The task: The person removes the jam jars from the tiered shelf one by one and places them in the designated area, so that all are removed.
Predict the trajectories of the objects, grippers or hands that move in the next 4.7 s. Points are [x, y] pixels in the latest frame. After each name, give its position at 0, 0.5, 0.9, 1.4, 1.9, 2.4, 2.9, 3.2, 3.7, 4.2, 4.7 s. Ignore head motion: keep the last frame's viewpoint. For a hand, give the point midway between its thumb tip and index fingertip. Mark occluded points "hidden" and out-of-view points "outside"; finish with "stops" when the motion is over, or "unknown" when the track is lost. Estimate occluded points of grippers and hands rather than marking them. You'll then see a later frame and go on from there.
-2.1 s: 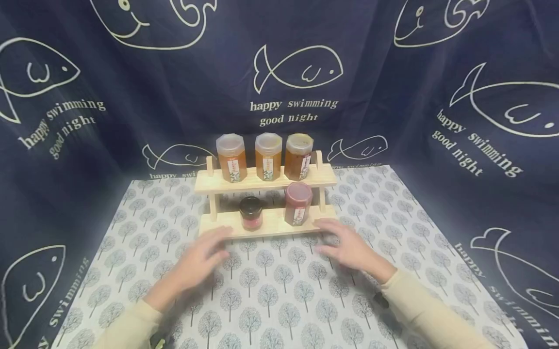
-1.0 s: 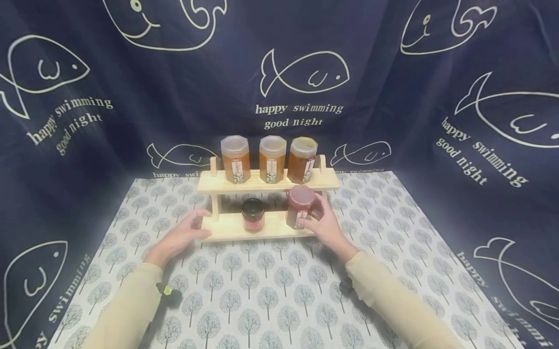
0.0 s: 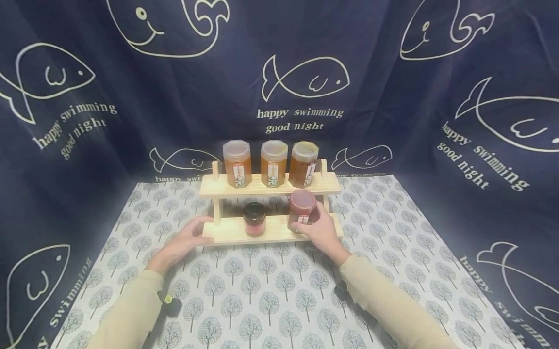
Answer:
red jam jar with clear lid: [301, 211] [303, 206] [308, 201] [331, 196] [342, 197] [351, 195] [359, 193] [362, 192] [358, 190] [351, 190] [346, 191]
right hand: [304, 213] [306, 207] [312, 203] [333, 198] [345, 196] [354, 194] [363, 193] [366, 190] [364, 189] [357, 189] [353, 191]

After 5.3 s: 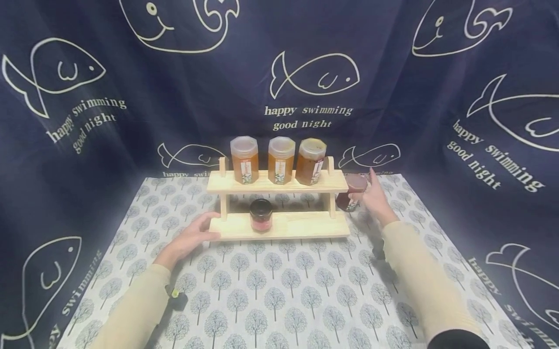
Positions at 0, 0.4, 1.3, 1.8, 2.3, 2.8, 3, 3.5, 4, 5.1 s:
dark amber jam jar: [310, 161] [310, 161] [310, 161] [310, 161] [310, 162] [310, 162] [311, 163] [310, 161] [317, 156] [352, 164]
right hand: [368, 181] [361, 164] [318, 162] [315, 162] [315, 162] [316, 162] [316, 162] [315, 161] [322, 155] [357, 165]

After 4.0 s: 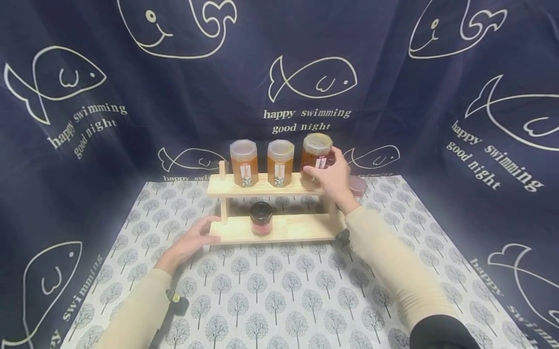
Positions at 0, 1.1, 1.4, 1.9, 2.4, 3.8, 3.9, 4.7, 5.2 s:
dark amber jam jar: [316, 158] [352, 166] [365, 177] [375, 190] [368, 207] [363, 215] stops
right hand: [321, 157] [356, 167] [372, 177] [380, 189] [375, 205] [376, 205] [378, 200] [302, 218] [287, 216]

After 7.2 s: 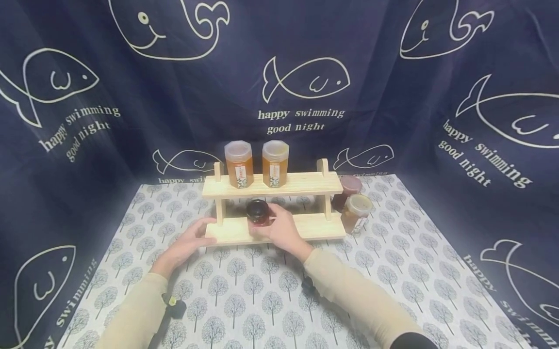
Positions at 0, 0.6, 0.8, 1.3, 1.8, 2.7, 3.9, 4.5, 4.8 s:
small red jar with black lid: [259, 215] [278, 210] [287, 208] [309, 205] [327, 199] [351, 191] [393, 194] [388, 210] [383, 213]
right hand: [259, 218] [278, 214] [287, 212] [310, 208] [327, 203] [351, 195] [392, 194] [390, 211] [385, 215]

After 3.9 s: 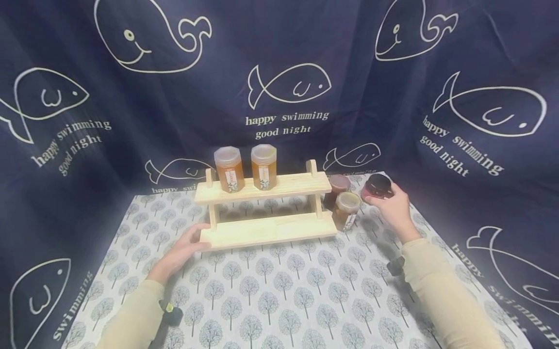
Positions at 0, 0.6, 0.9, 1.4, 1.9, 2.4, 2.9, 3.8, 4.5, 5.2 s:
small red jar with black lid: [376, 188] [373, 204] [369, 207] stops
right hand: [378, 189] [379, 207] [375, 211] [376, 210] [376, 208] [370, 184] [344, 169] [281, 166] [270, 166] [269, 166]

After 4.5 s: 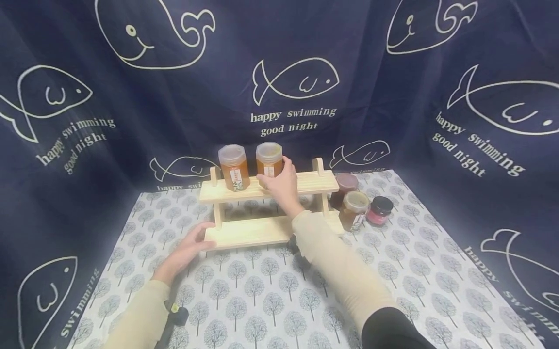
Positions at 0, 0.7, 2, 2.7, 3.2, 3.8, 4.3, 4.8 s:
golden orange jam jar: [270, 165] [271, 166] [308, 151] [345, 154] [370, 159] [375, 168] [373, 175] [371, 177]
right hand: [275, 165] [274, 165] [314, 154] [352, 154] [377, 160] [381, 167] [381, 176] [377, 181]

